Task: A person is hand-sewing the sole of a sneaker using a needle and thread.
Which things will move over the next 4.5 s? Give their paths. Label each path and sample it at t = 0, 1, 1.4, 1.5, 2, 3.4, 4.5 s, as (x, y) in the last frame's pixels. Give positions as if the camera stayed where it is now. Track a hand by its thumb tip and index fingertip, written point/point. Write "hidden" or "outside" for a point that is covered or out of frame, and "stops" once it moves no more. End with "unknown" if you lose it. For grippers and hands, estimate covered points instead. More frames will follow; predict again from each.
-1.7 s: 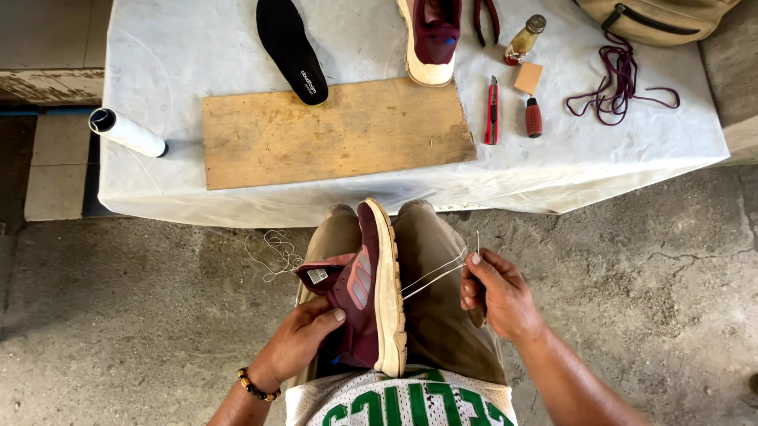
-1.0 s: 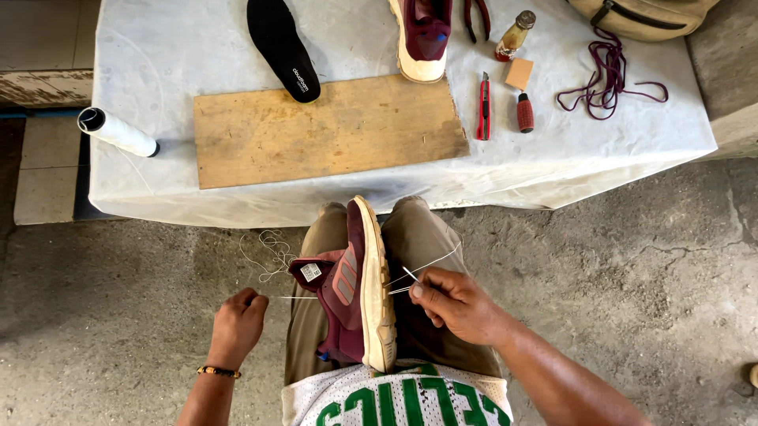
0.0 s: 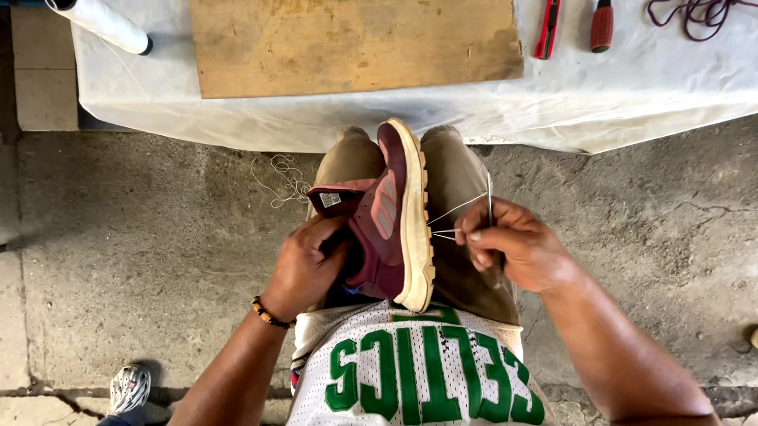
sewing awl with dark handle: (491, 234) (456, 247) (458, 236) (463, 230) (487, 227) (461, 201) (598, 129)
white sewing thread: (443, 232) (444, 214) (431, 222) (432, 226) (446, 229) (432, 215) (451, 211)
left hand: (350, 242)/(353, 221) (366, 245)/(357, 242) (361, 246)/(355, 243) (361, 246)/(355, 242) (358, 245)/(351, 242) (354, 246)/(349, 240) (350, 248)/(359, 234)
right hand: (469, 238)/(463, 225) (452, 230)/(441, 222) (442, 229)/(438, 222) (446, 229)/(442, 225) (473, 223)/(454, 231) (446, 205)/(443, 197) (579, 112)/(586, 120)

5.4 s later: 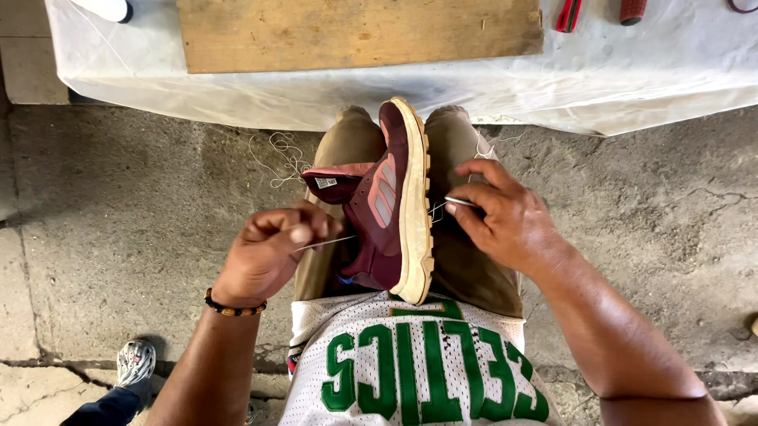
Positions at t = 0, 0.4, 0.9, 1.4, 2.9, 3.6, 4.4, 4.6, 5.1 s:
maroon sneaker with cream sole: (391, 204) (390, 204) (379, 206) (382, 208) (381, 206) (374, 211) (386, 206) (386, 206) (395, 202)
sewing awl with dark handle: (481, 209) (512, 227) (450, 225) (450, 229) (443, 243) (445, 237) (524, 201) (531, 182) (483, 249)
white sewing thread: (437, 209) (442, 216) (426, 219) (430, 224) (425, 236) (425, 232) (444, 209) stops
left hand: (306, 231)/(290, 252) (355, 238)/(351, 239) (316, 217)/(296, 233) (253, 180)/(261, 201) (371, 189)/(357, 200) (258, 158)/(257, 190) (243, 170)/(247, 172) (287, 202)/(282, 197) (387, 265)/(392, 239)
right hand: (452, 206)/(451, 201) (515, 204)/(487, 217) (401, 245)/(438, 229) (405, 245)/(433, 235) (405, 254)/(424, 266) (399, 262)/(425, 252) (487, 189)/(483, 174) (523, 171)/(526, 146) (492, 270)/(468, 233)

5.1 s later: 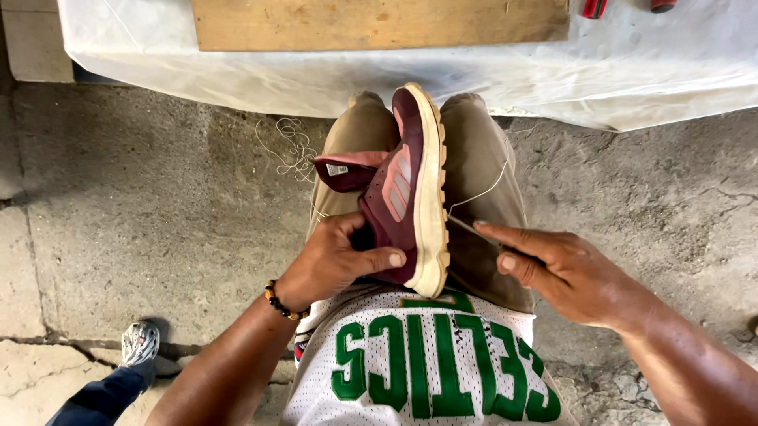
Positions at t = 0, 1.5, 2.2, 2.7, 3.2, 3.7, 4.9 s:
maroon sneaker with cream sole: (406, 193) (402, 200) (395, 198) (395, 197) (422, 181) (418, 181) (412, 186)
sewing awl with dark handle: (495, 243) (492, 241) (467, 236) (463, 230) (503, 194) (496, 196) (475, 210)
white sewing thread: (469, 199) (469, 199) (469, 199) (469, 199) (342, 194) (353, 196) (309, 200)
left hand: (399, 255)/(402, 230) (407, 261)/(408, 237) (405, 259)/(406, 240) (407, 257)/(407, 239) (297, 185)/(298, 176) (332, 198)/(331, 199) (381, 222)/(401, 223)
right hand: (505, 264)/(480, 226) (498, 250)/(467, 233) (458, 251)/(434, 242) (455, 249)/(442, 241) (486, 210)/(470, 200) (481, 209)/(467, 199) (455, 225)/(458, 211)

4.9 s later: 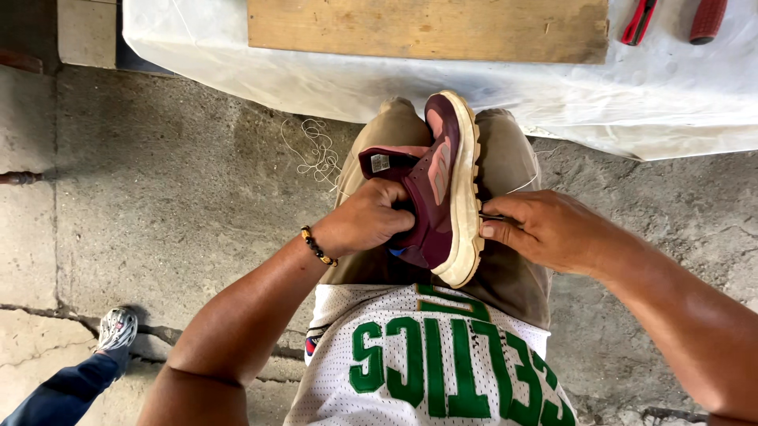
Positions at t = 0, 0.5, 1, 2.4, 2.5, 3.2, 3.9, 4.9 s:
sewing awl with dark handle: (503, 219) (548, 219) (542, 219) (512, 219) (534, 231) (548, 225) (503, 206) (717, 190)
white sewing thread: (341, 193) (498, 204) (501, 202) (480, 206) (487, 216) (494, 206) (476, 195) (579, 187)
left hand: (410, 221)/(429, 224) (422, 222)/(437, 218) (421, 231)/(428, 208) (339, 184)/(337, 177) (370, 201)/(369, 193) (396, 216)/(399, 217) (395, 217)/(388, 218) (560, 202)/(548, 200)
right hand: (483, 232)/(485, 219) (495, 225)/(545, 233) (541, 190)/(542, 213) (494, 226)/(493, 219) (511, 229)/(505, 236) (518, 236)/(510, 225) (484, 202)/(481, 192) (645, 209)/(612, 192)

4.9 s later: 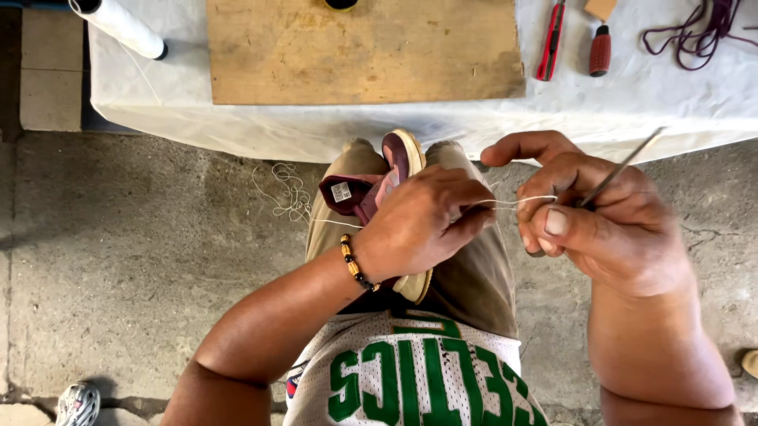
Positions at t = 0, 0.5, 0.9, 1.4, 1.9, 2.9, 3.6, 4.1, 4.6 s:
maroon sneaker with cream sole: (391, 195) (391, 195) (391, 195) (391, 195) (391, 195) (391, 195) (387, 218) stops
sewing awl with dark handle: (592, 195) (560, 196) (557, 186) (476, 208) (483, 219) (497, 241) (447, 236) (437, 239) (480, 227)
white sewing thread: (503, 204) (454, 178) (432, 219) (410, 206) (433, 226) (441, 226) (429, 235) (327, 218) (338, 224)
left hand: (493, 218)/(485, 217) (353, 100)/(358, 92) (312, 104)/(314, 95) (391, 125)/(399, 117) (572, 184)/(583, 138) (340, 237)/(330, 241) (346, 236)/(333, 237) (277, 208)/(257, 224) (244, 199)/(247, 215)
right hand: (546, 215)/(521, 204) (530, 195)/(516, 157) (535, 169)/(535, 158) (465, 206)/(464, 198) (529, 201)/(541, 185) (482, 233)/(475, 207) (408, 255)/(434, 243) (406, 257)/(431, 253) (446, 226)/(449, 216)

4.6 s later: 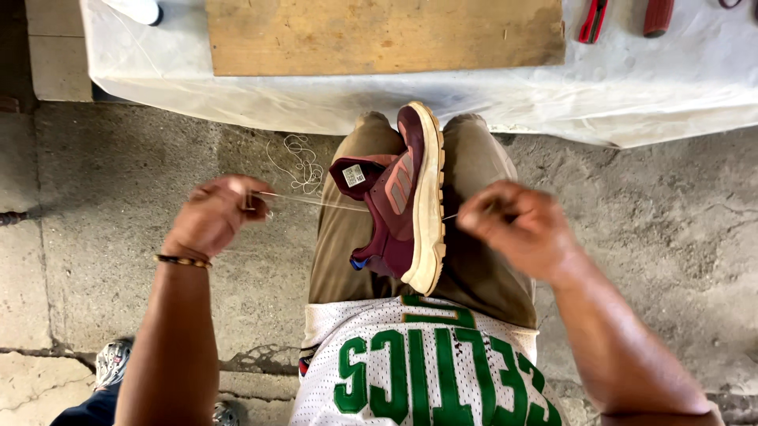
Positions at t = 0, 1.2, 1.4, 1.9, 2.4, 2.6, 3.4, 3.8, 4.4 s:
maroon sneaker with cream sole: (405, 201) (402, 199) (401, 199) (401, 200) (408, 197) (410, 196) (409, 194) (417, 185) (424, 191)
sewing awl with dark handle: (503, 213) (498, 260) (497, 262) (495, 262) (499, 251) (496, 251) (462, 249) (495, 216) (476, 222)
white sewing thread: (349, 207) (463, 205) (463, 205) (463, 205) (463, 205) (463, 205) (463, 205) (463, 205) (388, 221)
left hand: (251, 178)/(256, 195) (388, 255)/(397, 233) (388, 255)/(399, 234) (393, 257)/(404, 234) (418, 258)/(398, 256) (420, 262)/(403, 264) (416, 255)/(413, 228) (394, 216)/(402, 196) (362, 226)/(375, 226)
right hand: (466, 211)/(469, 201) (498, 272)/(476, 245) (496, 274)/(474, 248) (497, 273)/(473, 248) (512, 265)/(479, 243) (507, 264)/(474, 246) (456, 254)/(438, 244) (480, 231)/(465, 220) (479, 227)/(469, 221)

